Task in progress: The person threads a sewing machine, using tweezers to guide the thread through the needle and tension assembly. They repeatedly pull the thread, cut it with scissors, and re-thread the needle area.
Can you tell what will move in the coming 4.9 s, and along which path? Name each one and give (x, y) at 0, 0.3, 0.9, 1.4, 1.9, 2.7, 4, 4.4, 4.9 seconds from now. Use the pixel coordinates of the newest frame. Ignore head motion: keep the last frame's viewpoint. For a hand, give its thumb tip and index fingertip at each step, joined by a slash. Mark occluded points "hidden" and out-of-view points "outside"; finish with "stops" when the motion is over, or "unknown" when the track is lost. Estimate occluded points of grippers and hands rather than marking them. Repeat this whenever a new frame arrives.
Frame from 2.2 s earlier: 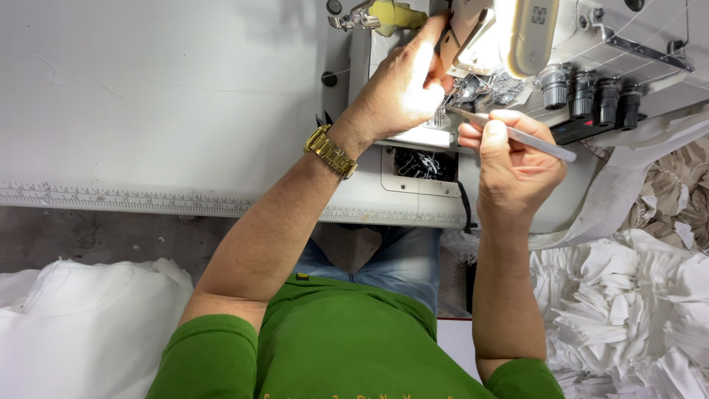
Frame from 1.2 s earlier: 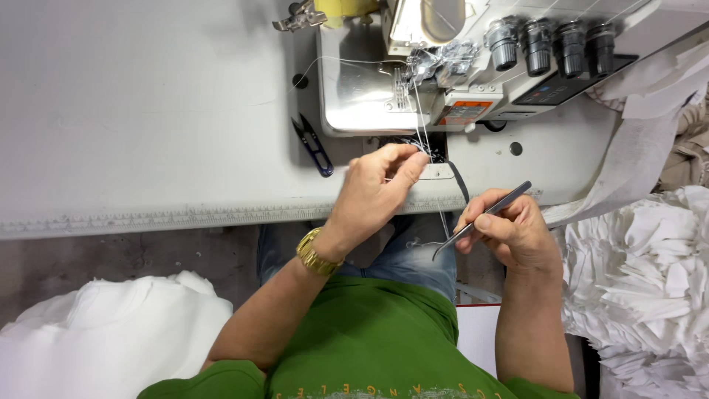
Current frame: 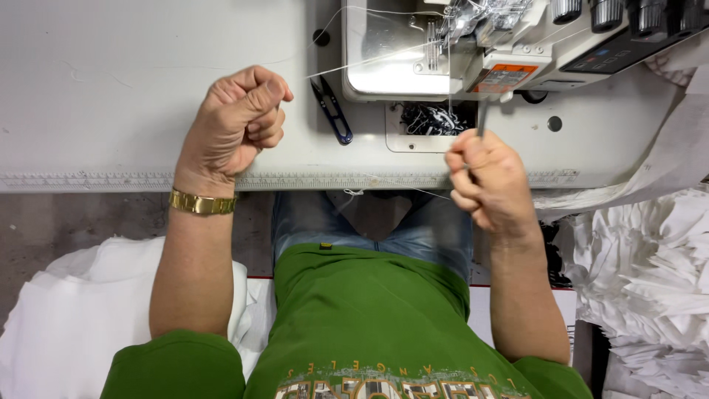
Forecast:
metal tweezers: (480, 139) (466, 160) (533, 204) (525, 251) (609, 216) hidden (571, 162) (507, 198) (554, 227)
blue thread snips: (332, 110) (332, 110) (332, 110) (332, 110) (332, 110) hidden (589, 172) (529, 206) (562, 239)
white sewing thread: (451, 100) (454, 108) (467, 105) (464, 127) (458, 87) (488, 81) (478, 68) (455, 109) (470, 108)
white sewing thread: (343, 68) (340, 56) (231, 17) (227, 37) stops
left hand: (279, 86)/(285, 100) (292, 58)/(288, 73) (94, 7)/(93, 1) (349, 129)/(385, 105) (442, 119)/(440, 139) (490, 146)/(487, 144) (410, 7)/(411, 19) outside (427, 72)/(428, 39)
right hand: (475, 138)/(463, 142) (442, 174)/(442, 171) (504, 209)/(491, 211) (497, 259)/(482, 252) (582, 208)/(575, 198) (327, 160)/(328, 128) (530, 147)/(515, 151) (471, 198)/(457, 190) (520, 220)/(509, 217)

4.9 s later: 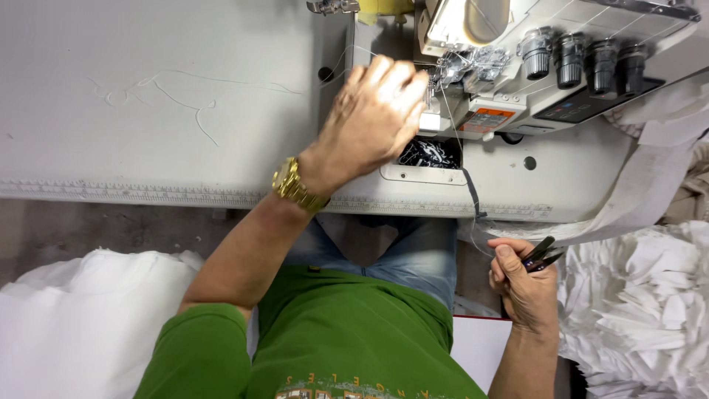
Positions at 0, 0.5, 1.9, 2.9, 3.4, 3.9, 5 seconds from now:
metal tweezers: (532, 255) (520, 258) (614, 282) (453, 176) (459, 154) (461, 135) (476, 139)
blue thread snips: (539, 263) (527, 268) (628, 294) (462, 190) (461, 180) (460, 165) (452, 145)
white sewing thread: (458, 144) (455, 154) (422, 134) (440, 117) (447, 111) (459, 109) (450, 89)
left hand: (422, 110)/(424, 82) (394, 63)/(398, 50) (446, 176)/(450, 180) (435, 120)/(422, 130) (438, 109)/(430, 117) (451, 111)/(443, 119) (442, 87)/(442, 84)
right hand: (501, 247)/(492, 245) (491, 248)/(482, 246) (592, 263)/(583, 266) (473, 165)/(410, 179) (454, 158)/(413, 165) (447, 135)/(427, 151) (461, 118)/(430, 137)

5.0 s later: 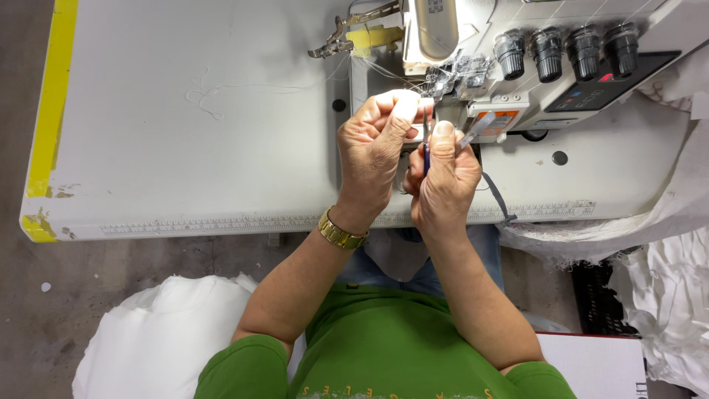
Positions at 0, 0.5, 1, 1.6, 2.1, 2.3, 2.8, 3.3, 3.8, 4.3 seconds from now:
metal tweezers: (465, 139) (445, 146) (424, 160) (425, 154) (444, 134) (446, 131) hidden hidden hidden (456, 175)
blue thread snips: (427, 147) (417, 137) (405, 146) (408, 137) (414, 141) (415, 141) (368, 140) (331, 139) (301, 138) (301, 138)
white sewing thread: (424, 98) (423, 96) (419, 97) (415, 99) (414, 99) (414, 100) (416, 102) (403, 92) (395, 89) (429, 83)
left hand: (415, 98)/(417, 95) (410, 98)/(418, 100) (401, 99)/(409, 100) (398, 103)/(407, 103) (406, 106)/(412, 103) (408, 108)/(414, 106) (412, 110)/(415, 105) (386, 99)/(387, 97) (371, 84)/(378, 83) (403, 86)/(415, 80)
right hand: (446, 122)/(422, 143) (415, 137)/(407, 159) (406, 157)/(398, 170) (400, 146)/(401, 156) (420, 127)/(410, 157) (422, 124)/(411, 155) (443, 135)/(424, 155) (345, 194)/(353, 197) (406, 199)/(399, 194) (430, 143)/(443, 134)

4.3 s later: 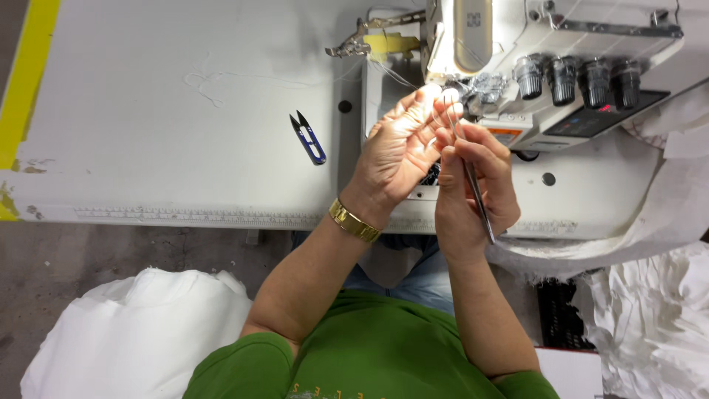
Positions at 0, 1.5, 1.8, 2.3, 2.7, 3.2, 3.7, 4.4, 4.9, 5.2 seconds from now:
metal tweezers: (473, 183) (455, 158) (487, 167) (483, 152) (476, 145) (468, 142) (467, 141) (463, 143) (459, 147) (456, 146)
white sewing thread: (445, 93) (427, 91) (436, 116) (431, 115) (431, 112) (432, 109) (434, 107) stops
left hand: (421, 93)/(431, 89) (416, 95)/(421, 89) (376, 91)/(367, 63) (419, 92)/(415, 33) (434, 95)/(434, 45) (433, 94)/(431, 53) (432, 94)/(430, 52) (431, 95)/(433, 47) (428, 97)/(435, 39) (431, 95)/(434, 27)
right hand: (450, 150)/(464, 142) (432, 134)/(444, 123) (465, 144)/(470, 130) (458, 131)/(459, 123) (450, 123)/(452, 115) (447, 121)/(453, 110) (446, 119)/(452, 109) (447, 120)/(451, 110) (444, 121)/(446, 110) (443, 122)/(444, 110)

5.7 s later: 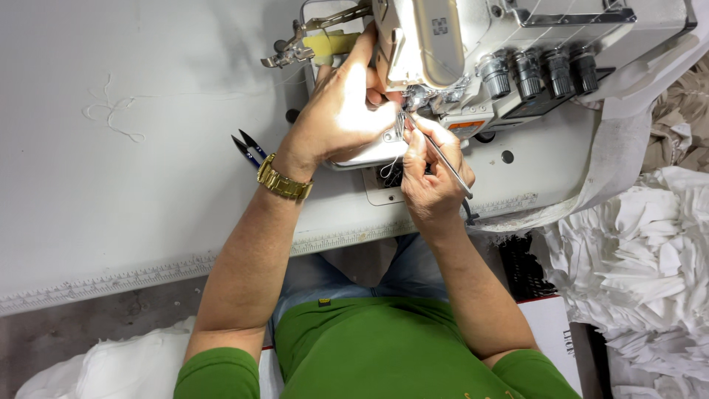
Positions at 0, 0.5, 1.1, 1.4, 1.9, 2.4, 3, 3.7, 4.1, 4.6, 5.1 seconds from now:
left hand: (387, 107)/(390, 34) (390, 102)/(388, 33) (378, 102)/(388, 35) (379, 103)/(389, 36) (383, 104)/(391, 34) (382, 104)/(388, 29) (388, 96)/(389, 46) (391, 94)/(388, 46) (393, 96)/(384, 55) (392, 93)/(385, 51) (389, 100)/(378, 17)

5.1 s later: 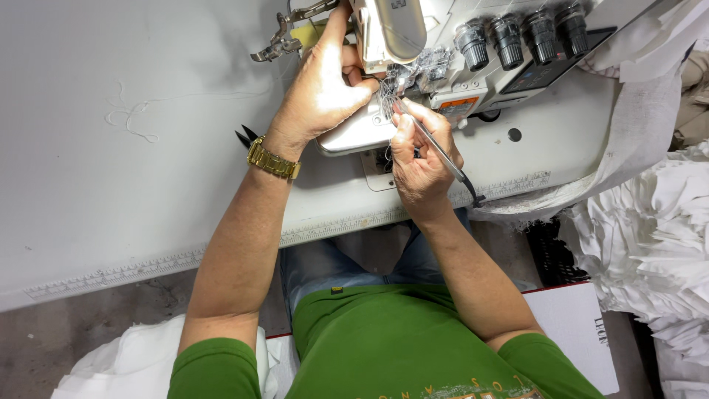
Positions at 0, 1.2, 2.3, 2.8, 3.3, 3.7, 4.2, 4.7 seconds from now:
metal tweezers: (431, 142) (419, 140) (421, 139) (423, 142) (421, 141) (427, 140) (431, 138) (414, 101)
white sewing thread: (392, 98) (382, 95) (388, 93) (393, 92) (388, 93) (390, 93) (391, 91) (351, 90)
left hand: (375, 82)/outside (378, 82)/outside (378, 76)/(368, 24) (384, 77)/(373, 12) (381, 74)/(370, 28) (381, 73)/(369, 28) (380, 76)/(366, 36) (349, 94)/(327, 35)
right hand: (406, 120)/(411, 104) (396, 118)/(398, 103) (399, 114)/(401, 101) (403, 115)/(404, 101) (397, 115)/(399, 101) (404, 117)/(407, 102) (406, 118)/(410, 103) (388, 115)/(397, 102)

